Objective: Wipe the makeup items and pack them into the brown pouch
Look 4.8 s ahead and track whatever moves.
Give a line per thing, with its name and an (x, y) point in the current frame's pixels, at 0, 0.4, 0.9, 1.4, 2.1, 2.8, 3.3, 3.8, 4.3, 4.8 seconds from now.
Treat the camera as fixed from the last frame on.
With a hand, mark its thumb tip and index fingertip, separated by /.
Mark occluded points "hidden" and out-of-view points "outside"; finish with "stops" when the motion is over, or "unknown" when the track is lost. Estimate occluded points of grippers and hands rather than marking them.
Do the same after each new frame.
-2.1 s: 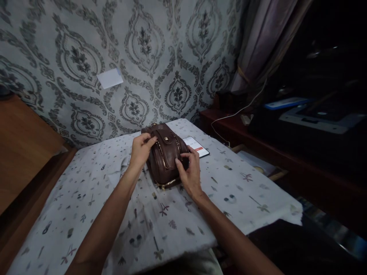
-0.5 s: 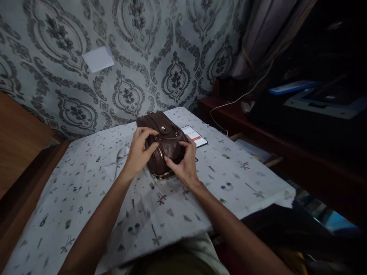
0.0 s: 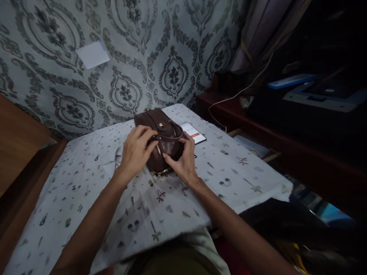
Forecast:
left hand: (156, 139)/(158, 136) (153, 135)/(155, 136) (153, 137)/(154, 140) (157, 147)/(162, 142) (164, 153)/(165, 148) (175, 128)/(175, 120) (168, 119)/(168, 118) (172, 123)/(173, 120) (172, 127)/(175, 122) (172, 124)/(170, 126)
right hand: (163, 154)/(176, 140) (163, 153)/(176, 140) (163, 153)/(176, 140) (163, 153)/(176, 140) (166, 153)/(176, 139) (172, 151)/(176, 140) stops

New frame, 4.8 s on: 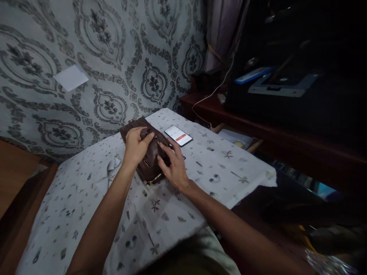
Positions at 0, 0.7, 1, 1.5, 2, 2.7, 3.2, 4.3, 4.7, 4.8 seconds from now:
left hand: (153, 133)/(152, 134) (155, 138)/(155, 136) (154, 138)/(155, 138) (160, 146)/(162, 143) (159, 146)/(161, 143) (150, 162)/(152, 152) (146, 164)/(149, 164) (151, 142)/(150, 128) (133, 135)/(133, 125) (120, 131)/(119, 126)
right hand: (159, 156)/(157, 144) (159, 157)/(155, 144) (168, 152)/(164, 143) (165, 151)/(166, 142) (163, 155)/(166, 142) (161, 158)/(161, 144) (161, 157)/(161, 144) (154, 153)/(149, 133) stops

